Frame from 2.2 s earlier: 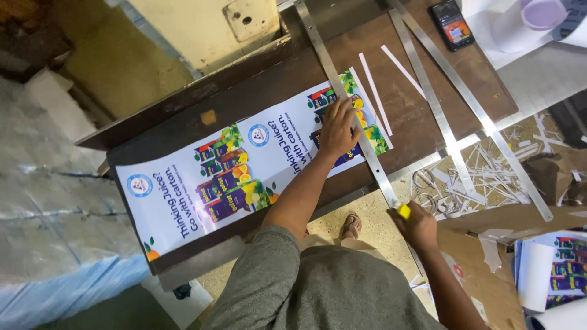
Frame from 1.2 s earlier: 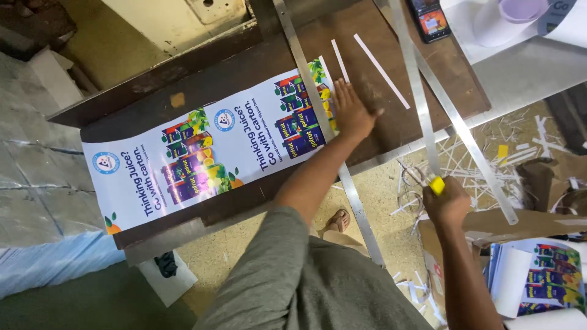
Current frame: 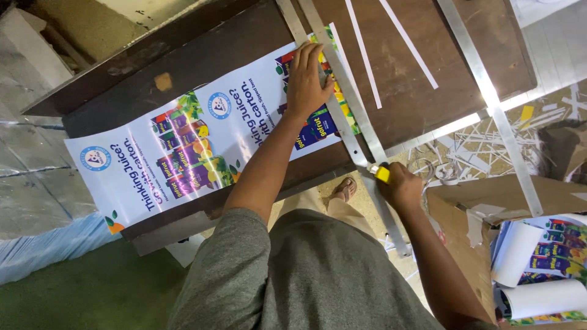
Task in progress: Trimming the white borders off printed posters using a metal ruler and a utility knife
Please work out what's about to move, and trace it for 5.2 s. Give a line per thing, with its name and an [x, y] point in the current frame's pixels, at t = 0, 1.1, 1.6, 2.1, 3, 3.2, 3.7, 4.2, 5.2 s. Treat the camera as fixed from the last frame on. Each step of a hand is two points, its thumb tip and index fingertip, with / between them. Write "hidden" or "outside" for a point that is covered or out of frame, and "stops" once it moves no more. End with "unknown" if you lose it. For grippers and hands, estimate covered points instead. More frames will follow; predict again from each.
yellow utility knife: [381, 173] [387, 156] [386, 156] stops
short steel ruler: [349, 92] [353, 101] [356, 101] [359, 104] stops
left hand: [330, 76]/[321, 46] [347, 90]/[325, 40] stops
right hand: [381, 172]/[387, 172] [367, 160]/[383, 157] stops

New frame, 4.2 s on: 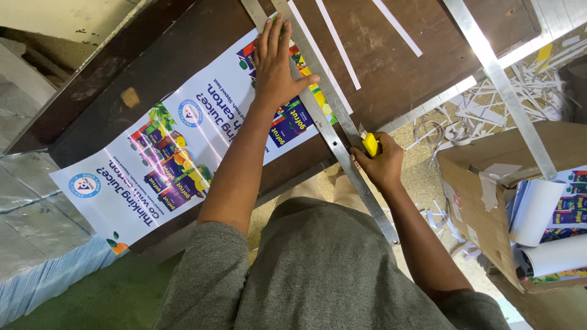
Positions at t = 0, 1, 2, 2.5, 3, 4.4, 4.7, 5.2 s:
yellow utility knife: [369, 143] [370, 144] [377, 130] [309, 7] [299, 9] [364, 139] [382, 136] [386, 155]
short steel ruler: [332, 96] [332, 96] [329, 91] [325, 76] [324, 75] [322, 78] [324, 80] [329, 59]
left hand: [321, 75]/[288, 23] [320, 76]/[287, 23] [325, 88]/[286, 20] [328, 92]/[293, 20] [330, 88]/[291, 16] [323, 90]/[286, 17] [325, 91]/[287, 29] [220, 142]/[184, 120]
right hand: [353, 149]/[368, 143] [353, 148]/[367, 143] [373, 139]/[383, 128] [303, 13]/[311, 1] [309, 16]/outside [374, 150]/[360, 128] [375, 151]/[385, 135] [381, 160]/[389, 150]

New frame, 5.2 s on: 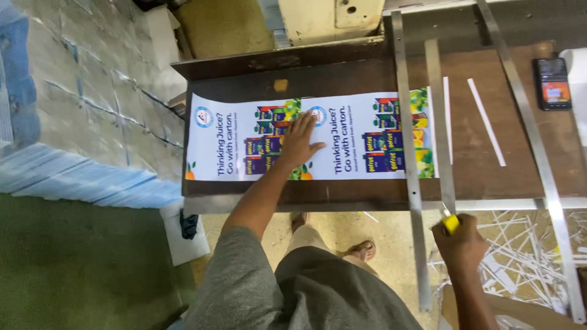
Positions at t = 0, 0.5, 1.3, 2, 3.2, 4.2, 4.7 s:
yellow utility knife: [450, 223] [323, 226] [310, 211] [307, 208] [307, 208] [306, 208] [316, 155]
short steel ruler: [441, 135] [310, 145] [292, 146] stops
left hand: [328, 145]/[316, 117] [291, 131]/[286, 112] [297, 146]/[290, 105] [295, 146]/[290, 103] [296, 146]/[290, 104] [294, 147]/[290, 103] [294, 157]/[292, 104]
right hand: [443, 226]/[456, 220] [316, 224]/[327, 210] [298, 207]/[301, 209] [294, 205]/[299, 207] [294, 205]/[297, 208] [293, 205]/[296, 207] [312, 164]/[315, 153]

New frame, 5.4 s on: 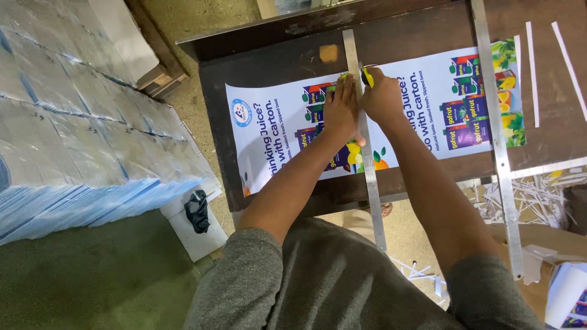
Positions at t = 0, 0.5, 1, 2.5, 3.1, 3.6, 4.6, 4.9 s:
yellow utility knife: [367, 78] [370, 102] [380, 167] outside [561, 163] [419, 178] [517, 195] [524, 191]
long wide steel ruler: [496, 124] [496, 124] [496, 124] [496, 124] [496, 124] [496, 124] [509, 110] [528, 133]
short steel ruler: [364, 138] [364, 137] [363, 135] outside outside stops
printed juice poster: [361, 121] [361, 121] [361, 121] [368, 101] [443, 126] [519, 75] [435, 106] [350, 109]
printed juice poster piece: hidden hidden [460, 92] [460, 92] [459, 73] [420, 123] hidden hidden
left hand: [364, 146]/[355, 83] [362, 140]/[355, 80] [361, 144]/[353, 81] [301, 120]/[286, 102] [380, 161]/[368, 161] [438, 113]/[422, 106] [373, 111]/[365, 110] [310, 114]/[302, 111]
right hand: [369, 87]/[369, 71] [371, 110]/[369, 93] [382, 175]/[379, 158] [576, 197]/outside [555, 149]/[545, 152] [426, 176]/[427, 169] [514, 203]/[524, 202] [518, 192]/[533, 196]

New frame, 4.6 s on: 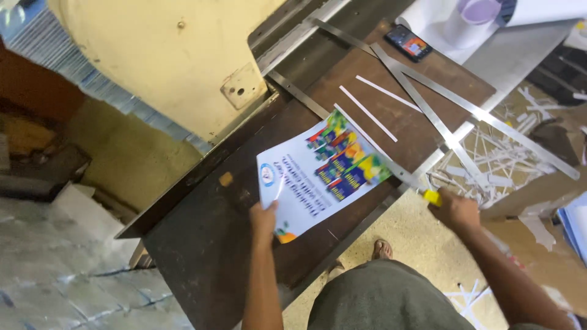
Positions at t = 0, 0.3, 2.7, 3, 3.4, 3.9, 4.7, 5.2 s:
yellow utility knife: [431, 196] [432, 190] outside outside [467, 176] [416, 207] [434, 165] [432, 150]
long wide steel ruler: [369, 147] [388, 155] [382, 126] stops
printed juice poster: [316, 174] [250, 216] hidden hidden hidden hidden hidden hidden
curled juice poster sheet: hidden hidden outside outside [414, 167] [355, 188] [273, 200] [300, 200]
left hand: [276, 203]/[274, 204] [220, 239]/[219, 237] outside [532, 30]/[508, 25] [460, 210]/[457, 205] [375, 245]/[362, 236] [150, 262]/[171, 235] [199, 229]/[164, 244]
right hand: [433, 204]/[440, 198] [427, 195]/[443, 189] outside outside [459, 167]/[444, 174] [397, 220]/[403, 209] [417, 193]/[420, 182] unknown

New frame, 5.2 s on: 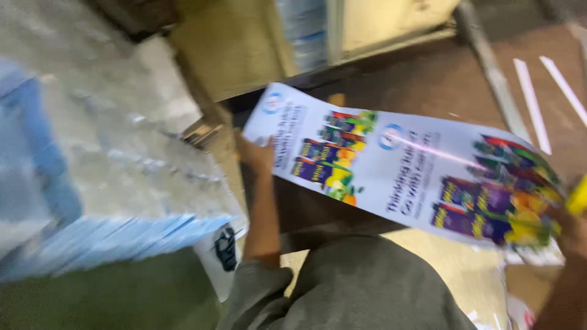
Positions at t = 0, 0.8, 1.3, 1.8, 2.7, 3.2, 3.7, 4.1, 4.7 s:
yellow utility knife: [583, 185] outside [580, 217] [557, 253] outside outside [423, 246] [382, 239] [381, 240]
long wide steel ruler: [514, 115] [514, 115] [527, 146] [515, 143] [529, 167] stops
short steel ruler: outside outside outside outside outside outside [403, 163] [374, 158] [372, 154]
curled juice poster sheet: [367, 160] [361, 151] [373, 149] stops
left hand: [272, 136]/[237, 132] [480, 200]/[488, 170] [515, 179]/[518, 153] [518, 172]/[515, 150] [504, 176]/[507, 149] [407, 145]/[401, 117] [375, 140]/[368, 112] [375, 146]/[371, 117] [376, 154]/[371, 113]

